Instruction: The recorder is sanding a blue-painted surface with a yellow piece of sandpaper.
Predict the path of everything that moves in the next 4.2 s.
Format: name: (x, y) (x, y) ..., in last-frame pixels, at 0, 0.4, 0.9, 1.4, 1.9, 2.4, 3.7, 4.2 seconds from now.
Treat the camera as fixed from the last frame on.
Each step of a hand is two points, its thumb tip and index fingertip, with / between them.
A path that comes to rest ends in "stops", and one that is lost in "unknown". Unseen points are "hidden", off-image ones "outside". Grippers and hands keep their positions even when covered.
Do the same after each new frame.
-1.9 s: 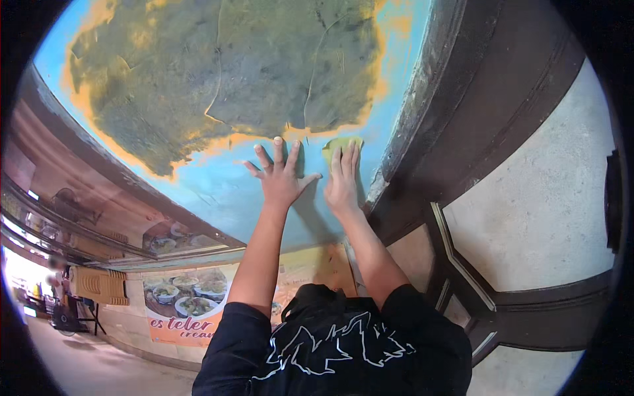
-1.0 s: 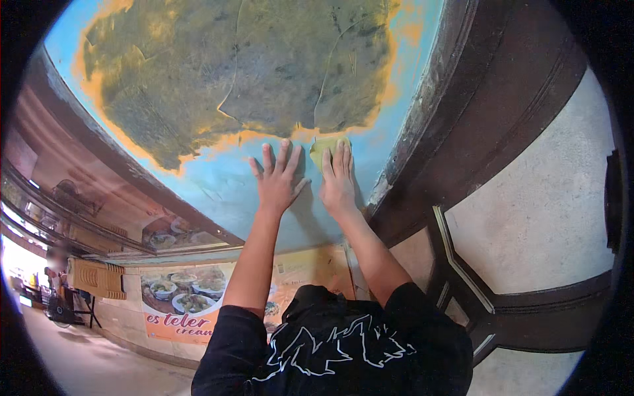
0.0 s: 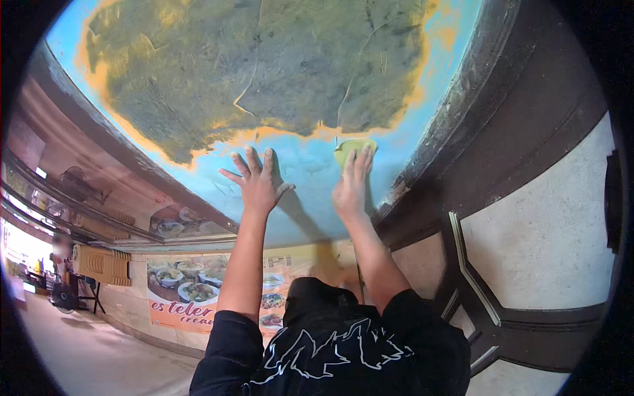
yellow piece of sandpaper: (355, 153) (327, 159) (326, 149) (302, 160) (278, 166) (256, 169) (237, 161) (225, 172)
left hand: (292, 185)/(271, 148) (291, 183)/(273, 147) (245, 192)/(224, 162) (235, 192)/(212, 161) (231, 193)/(206, 160) (227, 192)/(204, 161) (220, 194)/(196, 164) (216, 194)/(196, 165)
right hand: (343, 179)/(350, 151) (322, 183)/(327, 156) (308, 176)/(318, 148) (286, 183)/(293, 156) (267, 185)/(275, 159) (249, 191)/(250, 163) (228, 184)/(229, 157) (220, 193)/(220, 167)

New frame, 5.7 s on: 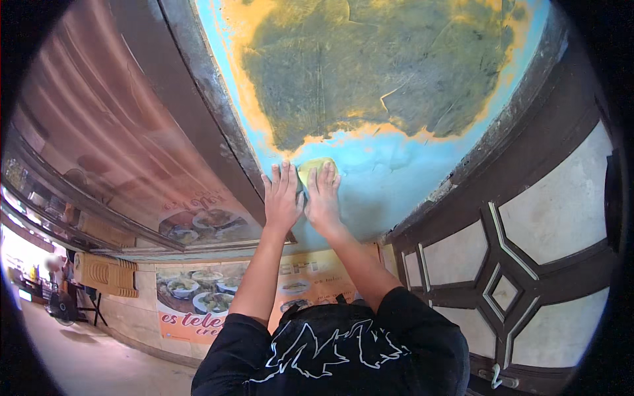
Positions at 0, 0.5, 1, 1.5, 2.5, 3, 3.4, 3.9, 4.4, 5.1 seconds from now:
yellow piece of sandpaper: (317, 172) (308, 174) (299, 179) (302, 180) (341, 174) (352, 170) (354, 171) (357, 164) (377, 157) (391, 158)
left hand: (299, 194)/(291, 167) (295, 194)/(286, 168) (283, 198)/(277, 171) (285, 201)/(280, 174) (324, 196)/(315, 168) (335, 191)/(321, 163) (331, 184)/(322, 163) (334, 189)/(320, 159) (336, 188)/(323, 160) (344, 188)/(330, 159)
right hand: (311, 193)/(315, 169) (303, 193)/(303, 170) (300, 196)/(292, 175) (314, 195)/(296, 179) (364, 181)/(343, 171) (366, 178)/(346, 166) (349, 196)/(329, 182) (352, 173)/(333, 161) (374, 166)/(355, 155) (382, 167)/(374, 150)

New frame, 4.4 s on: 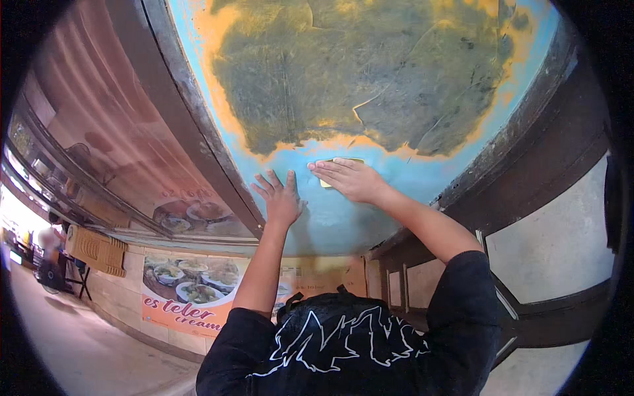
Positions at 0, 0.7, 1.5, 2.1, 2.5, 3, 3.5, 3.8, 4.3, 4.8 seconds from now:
yellow piece of sandpaper: (340, 172) (358, 174) (371, 173) (367, 170) (378, 168) (384, 170) (393, 179) (404, 172) (415, 177) (419, 180)
left hand: (304, 199)/(291, 169) (313, 200)/(298, 169) (351, 182)/(343, 151) (352, 182)/(342, 149) (355, 186)/(346, 150) (356, 187)/(347, 151) (358, 189)/(349, 153) (361, 191)/(352, 153) (373, 192)/(364, 155) (386, 180)/(396, 156)
right hand: (336, 181)/(316, 167) (348, 183)/(340, 164) (361, 182)/(359, 162) (364, 180)/(357, 163) (372, 179)/(369, 161) (370, 184)/(373, 161) (378, 186)/(387, 165) (387, 183)/(398, 163) (400, 185)/(412, 167) (406, 189)/(414, 170)

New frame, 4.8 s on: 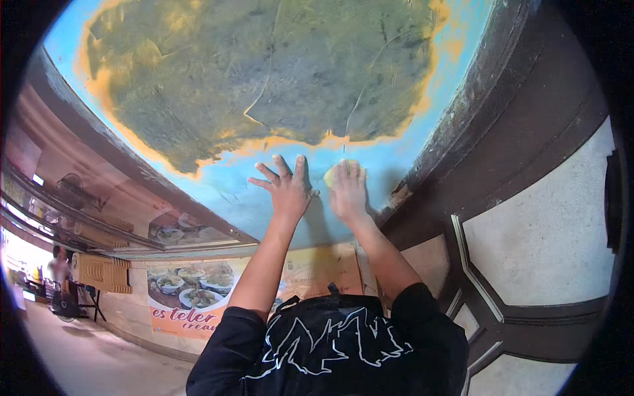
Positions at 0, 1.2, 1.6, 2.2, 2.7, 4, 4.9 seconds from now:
yellow piece of sandpaper: (344, 175) (386, 166) (395, 168) (387, 172) (386, 171) (384, 164) (371, 160)
left hand: (305, 180)/(301, 153) (332, 193)/(314, 158) (348, 188)/(325, 161) (352, 189)/(329, 162) unknown
right hand: (328, 187)/(334, 164) (369, 177)/(379, 154) (378, 176)/(391, 155) (373, 181)/(385, 159) (372, 180)/(382, 160) (371, 167)/(389, 149) (359, 165)/(378, 145)

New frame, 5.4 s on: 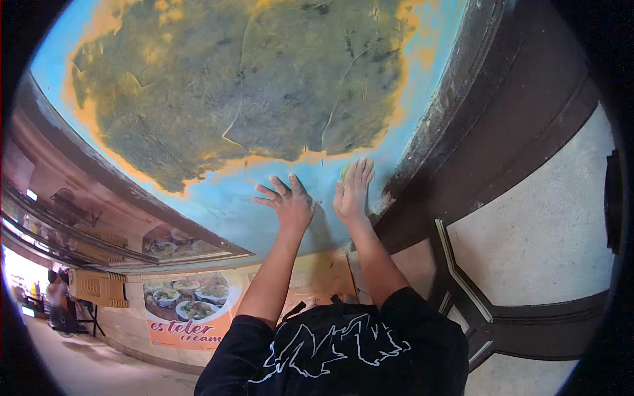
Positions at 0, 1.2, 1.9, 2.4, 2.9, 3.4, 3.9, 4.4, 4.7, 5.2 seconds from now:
yellow piece of sandpaper: (355, 172) (368, 176) (362, 168) (354, 170) (357, 172) (333, 200) (329, 208) (340, 220) (328, 212) (326, 207)
right hand: (341, 181)/(358, 160) (349, 180)/(372, 162) (343, 178)/(362, 157) (335, 181)/(351, 158) (336, 183)/(351, 161) (323, 217)/(331, 194) (332, 232)/(334, 211) (347, 212)/(350, 211) (338, 205)/(339, 204) (338, 202)/(339, 201)

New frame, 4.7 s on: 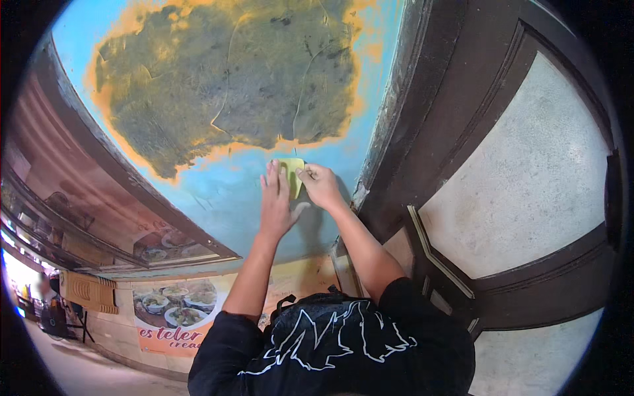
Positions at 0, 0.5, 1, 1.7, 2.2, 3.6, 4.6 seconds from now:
yellow piece of sandpaper: (289, 176) (288, 173) (289, 173) (292, 160) (296, 164) (282, 151) (280, 154)
left hand: (303, 201)/(287, 168) (295, 195)/(295, 168) (301, 191)/(303, 164) (310, 168)/(300, 152) (304, 172)/(306, 153) (301, 160)/(290, 142) (297, 164)/(290, 146)
right hand: (298, 172)/(301, 174) (300, 171)/(301, 171) (303, 169)/(304, 172) (315, 142)/(329, 115) (317, 140)/(329, 114) (313, 140)/(328, 113) (308, 157)/(319, 135)

